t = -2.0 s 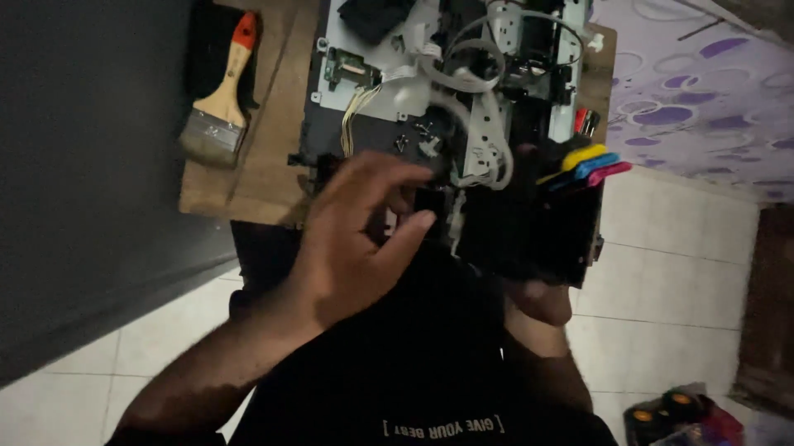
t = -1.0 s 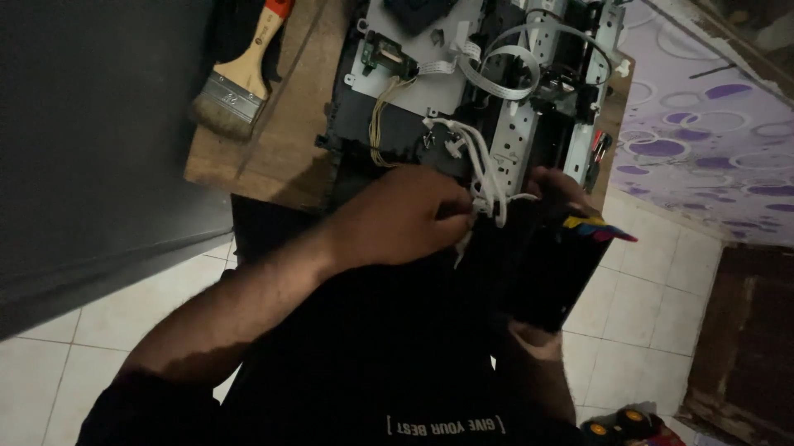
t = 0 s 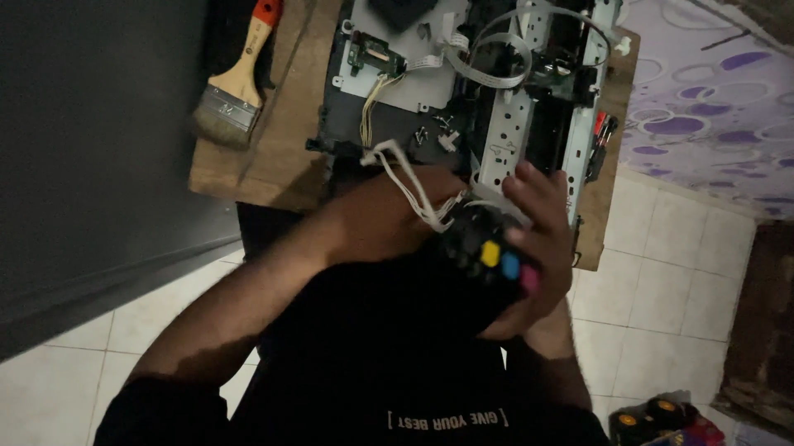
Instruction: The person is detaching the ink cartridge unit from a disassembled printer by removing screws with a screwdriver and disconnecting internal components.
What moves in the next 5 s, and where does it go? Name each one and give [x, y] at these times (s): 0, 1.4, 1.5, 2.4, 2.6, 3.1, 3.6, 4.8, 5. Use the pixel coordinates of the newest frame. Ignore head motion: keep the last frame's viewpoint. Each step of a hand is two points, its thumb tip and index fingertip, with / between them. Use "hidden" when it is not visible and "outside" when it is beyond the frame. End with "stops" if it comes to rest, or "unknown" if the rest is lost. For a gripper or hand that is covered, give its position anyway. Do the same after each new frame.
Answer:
black ink cartridge unit with colored caps: [481, 260] [462, 248] [465, 243] [413, 186] [415, 187] [419, 198] [414, 200] [400, 203] [407, 200]
left hand: [467, 206]/[481, 219] [464, 206]/[493, 205] [448, 194]/[472, 194] [421, 214]/[400, 156] [424, 213]/[406, 154] [440, 238]/[394, 156] [425, 231]/[381, 152] [370, 256]/[365, 201] [389, 275]/[284, 155]
right hand: [482, 336]/[500, 237] [439, 319]/[477, 235] [433, 316]/[477, 224] [484, 227]/[542, 201] [482, 236]/[528, 217] [471, 234]/[489, 210] [470, 233]/[469, 234] [430, 265]/[475, 152] [425, 255]/[475, 161]

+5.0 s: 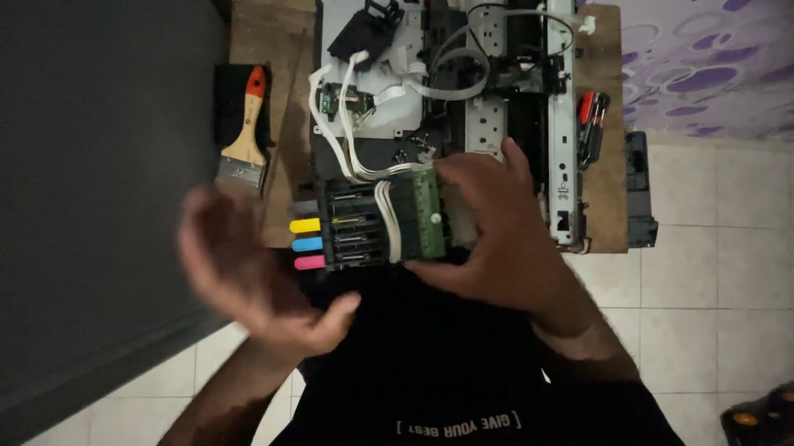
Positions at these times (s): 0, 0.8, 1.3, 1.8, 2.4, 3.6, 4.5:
black ink cartridge unit with colored caps: [378, 221] [408, 226] [408, 212] [409, 210] [414, 220] stops
red and black multi-bit screwdriver: [592, 119] [592, 119] [592, 119] [596, 118] [747, 181] [599, 161] [596, 198]
left hand: [361, 291]/[234, 209] [408, 268]/[382, 181] [412, 253]/[378, 166] [414, 239]/[380, 166] [427, 268]/[387, 171] [427, 261]/[392, 179] [427, 261]/[392, 177]
right hand: [407, 267]/[431, 173] [466, 280]/[498, 164] [586, 145]/[615, 121] [590, 144]/[590, 149] [756, 202]/[772, 136] [503, 208]/[583, 137] [561, 227]/[613, 130]

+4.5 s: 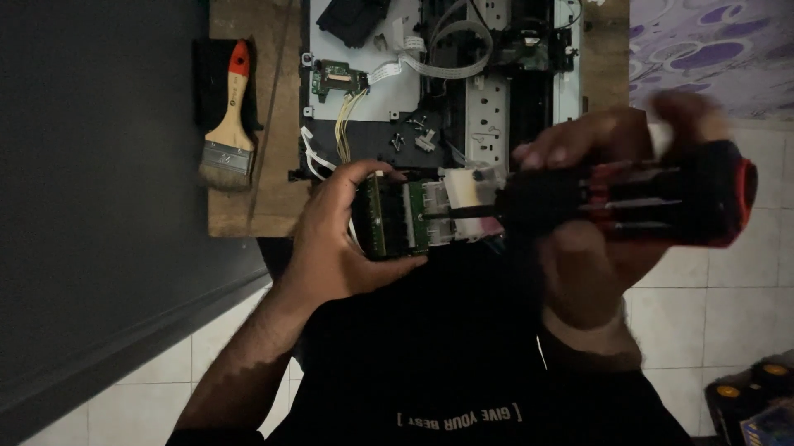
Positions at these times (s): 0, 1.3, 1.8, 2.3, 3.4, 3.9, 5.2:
red and black multi-bit screwdriver: hidden [615, 229] [642, 205] [634, 177] [581, 188] [583, 214] [618, 184]
right hand: [573, 226]/[633, 119] [753, 222]/[682, 154] [781, 245]/[717, 133] [775, 165]/[734, 68] [747, 212]/[694, 110] [754, 253]/[669, 153] [761, 243]/[702, 104]

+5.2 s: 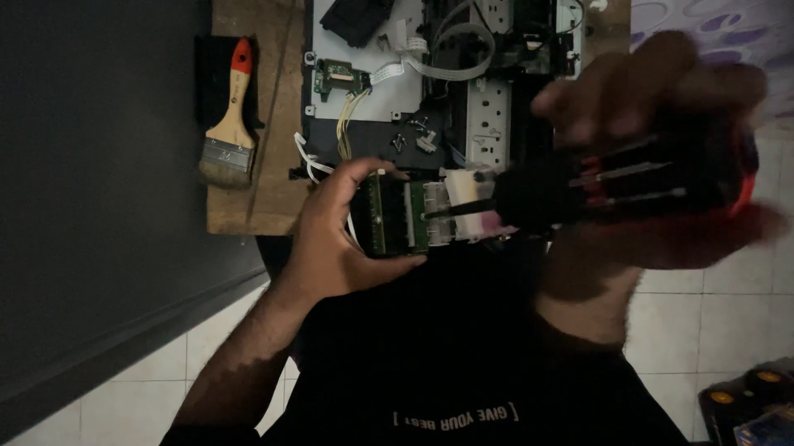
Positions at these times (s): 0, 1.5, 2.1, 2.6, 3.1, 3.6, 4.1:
red and black multi-bit screwdriver: [620, 180] [621, 185] [628, 192] [617, 195] [615, 175] [624, 150] [623, 160]
right hand: [758, 245]/[702, 105] [700, 259]/[701, 136] [729, 263]/[692, 117] outside/[714, 97] [760, 144]/[606, 97] [680, 221]/[688, 86] [717, 195]/[630, 74]

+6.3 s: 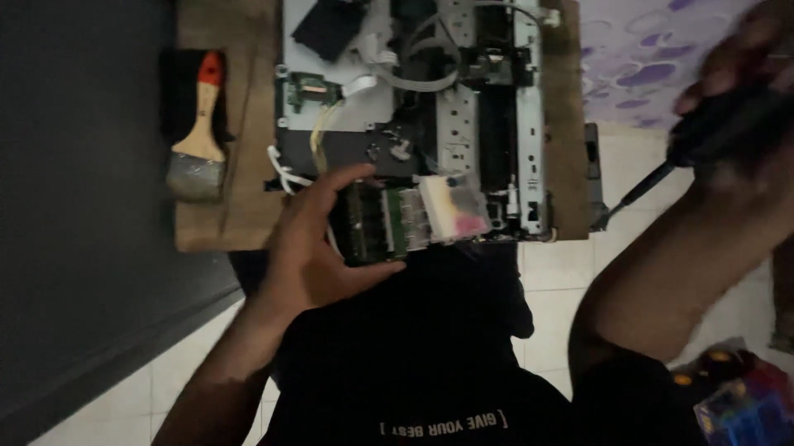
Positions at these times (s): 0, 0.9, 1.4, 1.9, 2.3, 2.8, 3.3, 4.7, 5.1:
red and black multi-bit screwdriver: hidden [569, 99] [560, 114] stops
left hand: [395, 254]/[367, 164] [398, 251]/[364, 159] [398, 255]/[366, 163] [399, 260]/[369, 169] [401, 264]/[371, 178] [402, 269]/[371, 180] [403, 264]/[370, 180] [401, 257]/[369, 165] [402, 262]/[364, 162]

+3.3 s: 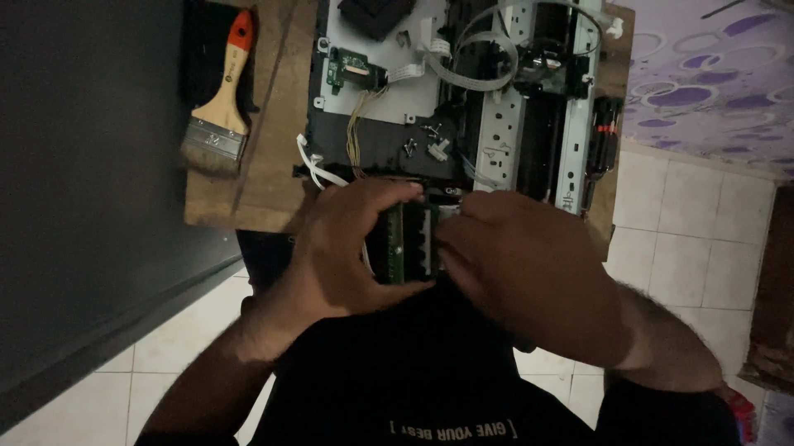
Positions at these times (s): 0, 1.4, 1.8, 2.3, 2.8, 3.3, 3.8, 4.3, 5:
black ink cartridge unit with colored caps: [416, 242] [428, 228] [426, 230] [429, 231] [437, 222] [415, 203] [416, 206] [413, 212] [413, 204]
left hand: [439, 280]/[417, 187] [436, 272]/[415, 168] [438, 278]/[410, 164] [440, 275]/[416, 169] [445, 279]/[422, 152] [435, 261]/[393, 115] [422, 259]/[395, 118] [435, 267]/[411, 129] [428, 264]/[415, 138]
right hand: [444, 251]/[460, 251] [519, 280]/[558, 198] [431, 314]/[431, 169] [430, 293]/[425, 160] [433, 276]/[434, 154] [416, 245]/[445, 242] [440, 244]/[440, 252] [446, 246]/[448, 254] [418, 261]/[428, 242]

